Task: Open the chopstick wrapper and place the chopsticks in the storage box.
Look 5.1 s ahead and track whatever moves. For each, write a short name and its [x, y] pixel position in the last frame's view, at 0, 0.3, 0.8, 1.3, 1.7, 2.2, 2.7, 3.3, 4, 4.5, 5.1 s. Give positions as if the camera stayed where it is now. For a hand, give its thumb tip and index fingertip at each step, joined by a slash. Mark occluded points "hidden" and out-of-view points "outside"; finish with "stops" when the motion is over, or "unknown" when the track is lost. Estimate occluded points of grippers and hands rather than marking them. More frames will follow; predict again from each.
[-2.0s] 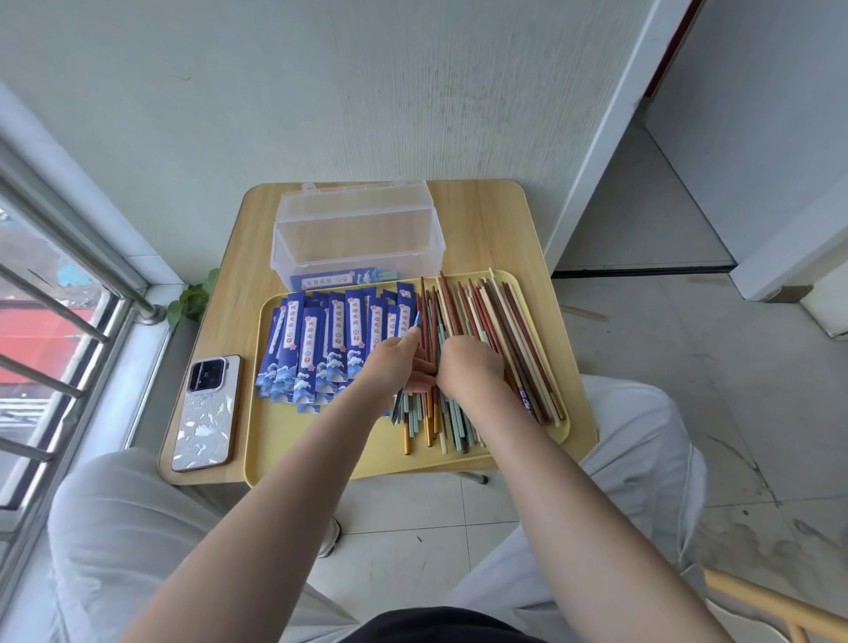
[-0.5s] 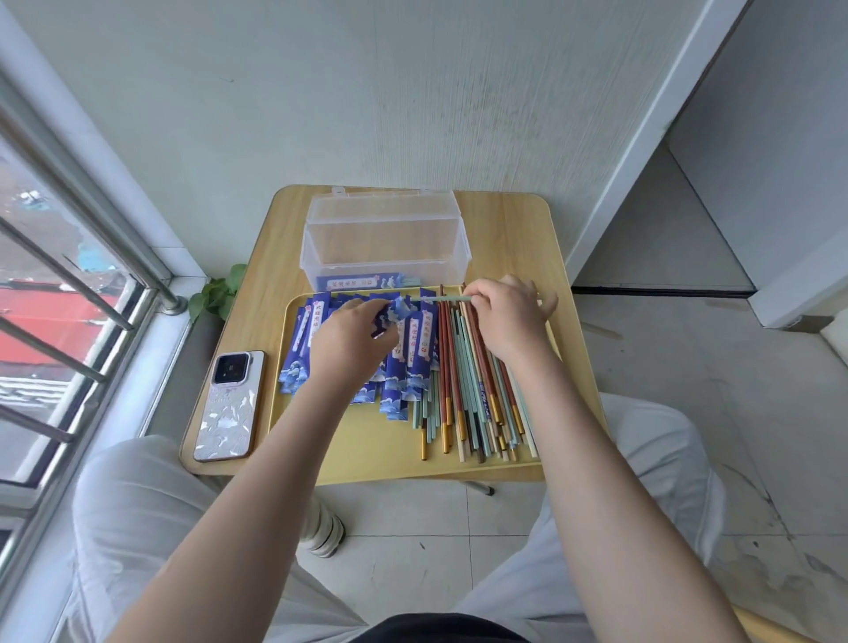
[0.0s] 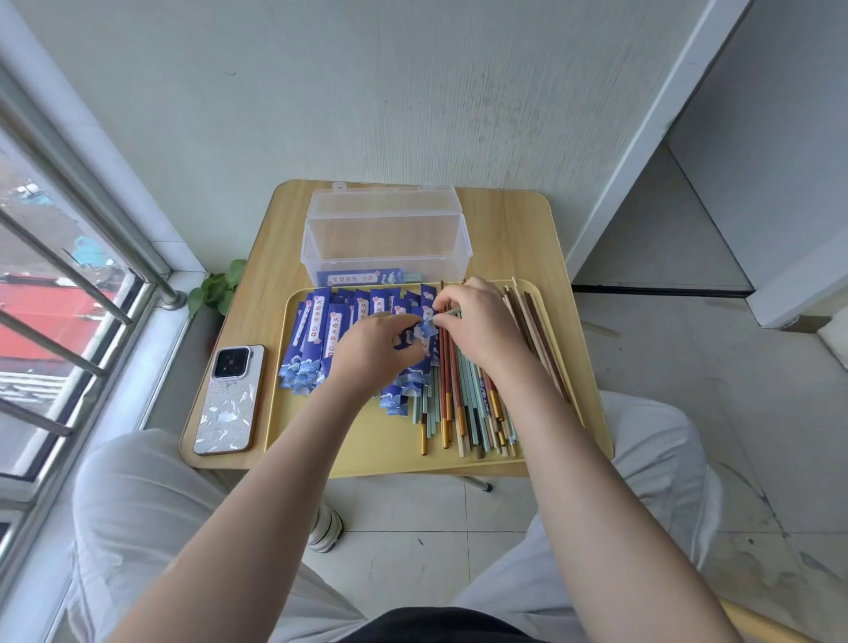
blue paper chopstick sleeve: [408, 338] [406, 340] [410, 383] [407, 379] [402, 381] [401, 390] [395, 371] [390, 238] [367, 250] [358, 260] [358, 260]
pale green chopstick: [447, 314] [436, 316] [420, 323] [421, 315] [417, 315] [434, 327] hidden hidden hidden hidden hidden
pale green chopstick: hidden hidden hidden [466, 341] [476, 266] [475, 283] [425, 307] hidden hidden hidden hidden
left hand: [414, 340]/[416, 329] [419, 339]/[414, 320] [423, 343]/[414, 344] [426, 344]/[415, 339] [423, 351]/[419, 354] [441, 357]/[424, 366] [439, 331]/[413, 341] [404, 248]/[389, 202] [360, 250]/[356, 237] [395, 303]/[382, 310] [412, 328]/[390, 325]
right hand: [437, 313]/[435, 308] [465, 307]/[446, 285] [479, 361]/[477, 357] [460, 331]/[465, 332] [471, 287]/[463, 287] [478, 278]/[476, 282] [438, 302]/[432, 289] [442, 228]/[443, 229] [414, 234]/[419, 243] [428, 296]/[436, 303] [431, 326]/[425, 333]

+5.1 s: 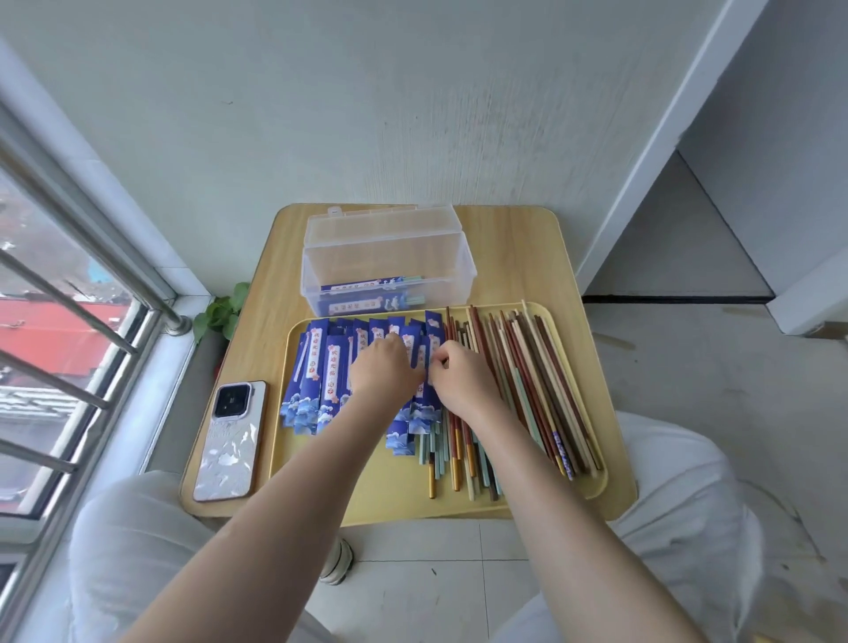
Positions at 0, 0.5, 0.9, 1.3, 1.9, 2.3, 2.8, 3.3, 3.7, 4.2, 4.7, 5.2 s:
blue paper chopstick sleeve: hidden [402, 341] [419, 340] [430, 374] [419, 418] [420, 414] [382, 425] [394, 429] [400, 429] [403, 446] stops
pale green chopstick: hidden hidden hidden hidden hidden [484, 361] [496, 288] [461, 309] [428, 356] [412, 369] [420, 363] hidden
pale green chopstick: hidden hidden hidden hidden hidden hidden hidden hidden hidden [466, 378] [465, 311] [480, 325]
left hand: [418, 359]/[395, 358] [397, 338]/[399, 344] [402, 343]/[383, 328] [444, 377]/[423, 383] [436, 380]/[434, 391] [440, 375]/[435, 386] [425, 372]/[417, 377] [446, 383]/[424, 391] [447, 384]/[427, 395] [406, 385]/[419, 396] [411, 380]/[434, 394] [420, 382]/[438, 414]
right hand: [437, 358]/[431, 365] [439, 352]/[432, 361] [460, 347]/[459, 341] [485, 360]/[482, 373] [477, 396]/[484, 379] [474, 359]/[489, 378] [493, 316]/[496, 311] [431, 349]/[430, 340] [455, 312]/[439, 322] [482, 401]/[481, 401] [470, 328]/[456, 318] [485, 308]/[470, 324]

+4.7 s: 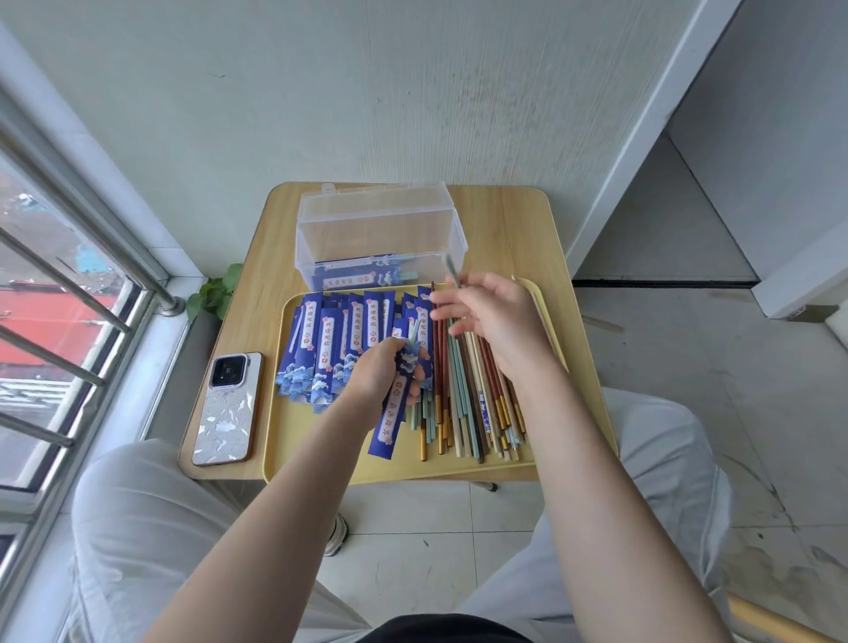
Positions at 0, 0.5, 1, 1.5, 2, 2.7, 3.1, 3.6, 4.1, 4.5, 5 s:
blue paper chopstick sleeve: [396, 400] [396, 404] [402, 399] [398, 324] [373, 226] [357, 254] [357, 254] hidden hidden hidden hidden
blue paper chopstick sleeve: hidden hidden hidden hidden hidden hidden hidden [405, 304] [427, 343] [407, 351] [402, 351]
pale green chopstick: [456, 278] [470, 292] [451, 302] hidden hidden hidden hidden hidden hidden hidden hidden
left hand: [404, 348]/[426, 361] [413, 349]/[430, 379] [419, 342]/[438, 371] [395, 300]/[402, 317] [363, 250]/[364, 248] [361, 254]/[360, 248] [426, 339]/[404, 318] [408, 309]/[406, 324] [445, 338]/[433, 315] [411, 332]/[413, 329] [395, 334]/[389, 335]
right hand: [460, 295]/[447, 285] [475, 276]/[460, 292] [439, 305]/[473, 251] [419, 298]/[408, 296] [426, 213]/[427, 212] [427, 213]/[422, 227] [451, 312]/[451, 329] [452, 331]/[452, 341] [451, 311]/[448, 314] [467, 336]/[470, 352] [473, 380]/[469, 380]

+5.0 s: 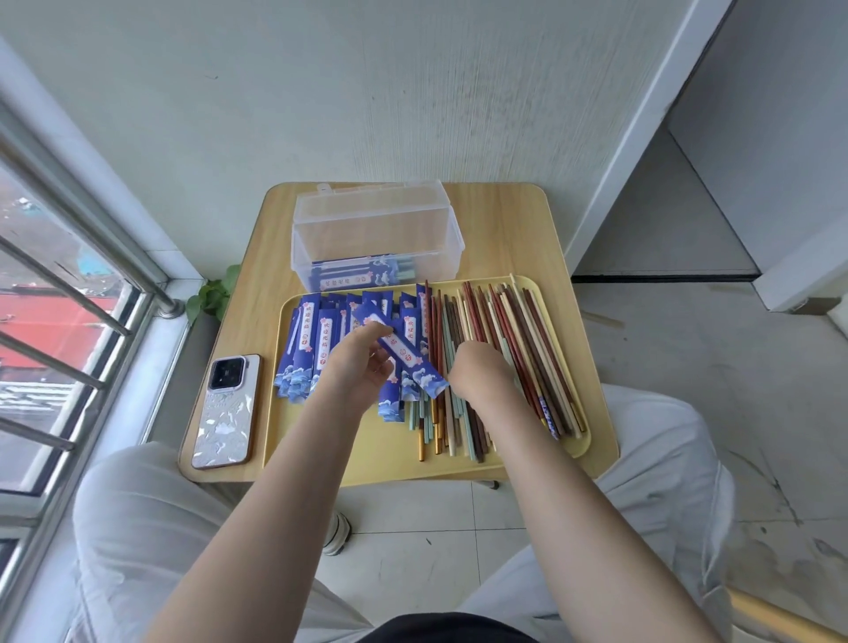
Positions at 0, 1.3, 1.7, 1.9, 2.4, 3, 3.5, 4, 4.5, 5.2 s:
blue paper chopstick sleeve: [400, 351] [421, 363] [406, 376] [404, 381] [410, 381] [405, 382] [397, 395] [397, 395] [398, 386] [396, 394]
pale green chopstick: [457, 378] [445, 335] [480, 252] [485, 252] [448, 272] [431, 314] [410, 328] [410, 327] [413, 314] [431, 326]
pale green chopstick: hidden hidden hidden hidden hidden hidden hidden [451, 365] [448, 331] [473, 272]
left hand: [393, 335]/[386, 335] [443, 378]/[449, 358] [413, 316]/[435, 372] [414, 322]/[421, 382] [417, 326]/[423, 386] [407, 333]/[427, 375] [399, 345]/[417, 362] [399, 345]/[417, 363] [398, 334]/[420, 355] [404, 339]/[425, 381]
right hand: [471, 379]/[467, 380] [428, 305]/[417, 302] [465, 273]/[450, 274] [472, 270]/[457, 274] [431, 304]/[431, 293] [445, 291]/[434, 281] [463, 374]/[464, 378] [453, 370]/[461, 364] [449, 343]/[452, 342] [484, 250]/[468, 261]

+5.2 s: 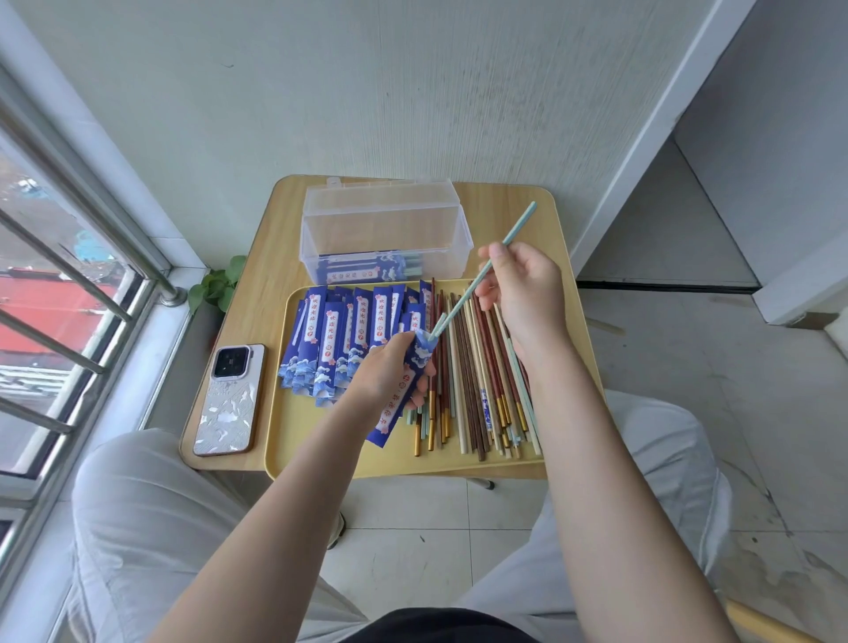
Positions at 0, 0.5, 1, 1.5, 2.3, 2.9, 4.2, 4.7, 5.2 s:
blue paper chopstick sleeve: [401, 388] [412, 383] [404, 282] [370, 242] [360, 258] stops
blue paper chopstick sleeve: hidden hidden hidden hidden hidden [403, 329] [417, 355] [402, 387] [391, 399]
pale green chopstick: [484, 270] [454, 290] hidden hidden hidden hidden hidden hidden hidden
left hand: [411, 334]/[431, 377] [425, 323]/[443, 366] [383, 262]/[387, 269] [358, 279]/[355, 245] [405, 343]/[392, 333] [399, 343]/[391, 325] [432, 333]/[432, 334] [409, 343]/[427, 358] [423, 354]/[414, 360]
right hand: [496, 249]/[479, 259] [443, 295]/[456, 254] [450, 260]/[444, 256] [414, 211]/[408, 216] [419, 317]/[430, 331] [413, 340]/[414, 336] [460, 307]/[454, 323] [443, 362]/[451, 361] [446, 372]/[461, 349]

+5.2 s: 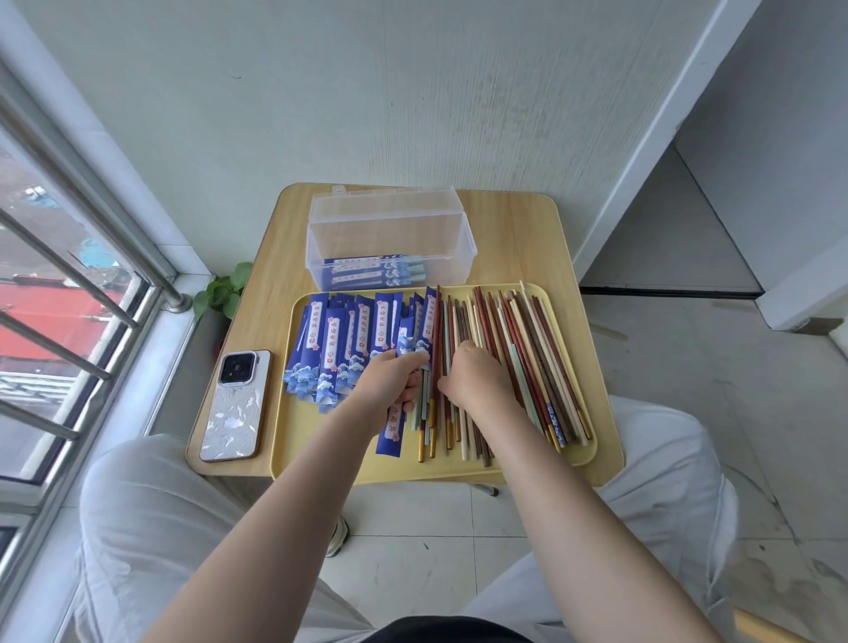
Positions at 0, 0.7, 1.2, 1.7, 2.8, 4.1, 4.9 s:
blue paper chopstick sleeve: [396, 404] [397, 402] [403, 382] [397, 395] [387, 399] [418, 365] [426, 237]
pale green chopstick: hidden [466, 300] [480, 317] [425, 330] [408, 340] hidden hidden
left hand: [428, 359]/[419, 365] [435, 371]/[419, 376] [430, 376]/[418, 389] [433, 362]/[419, 371] [406, 363]/[402, 372] [436, 370]/[419, 377] [390, 289]/[352, 239]
right hand: [450, 377]/[465, 355] [498, 270]/[490, 292] [524, 276]/[504, 282] [430, 315]/[427, 321] [415, 378]/[440, 387] [447, 302]/[452, 286] [485, 231]/[482, 226]

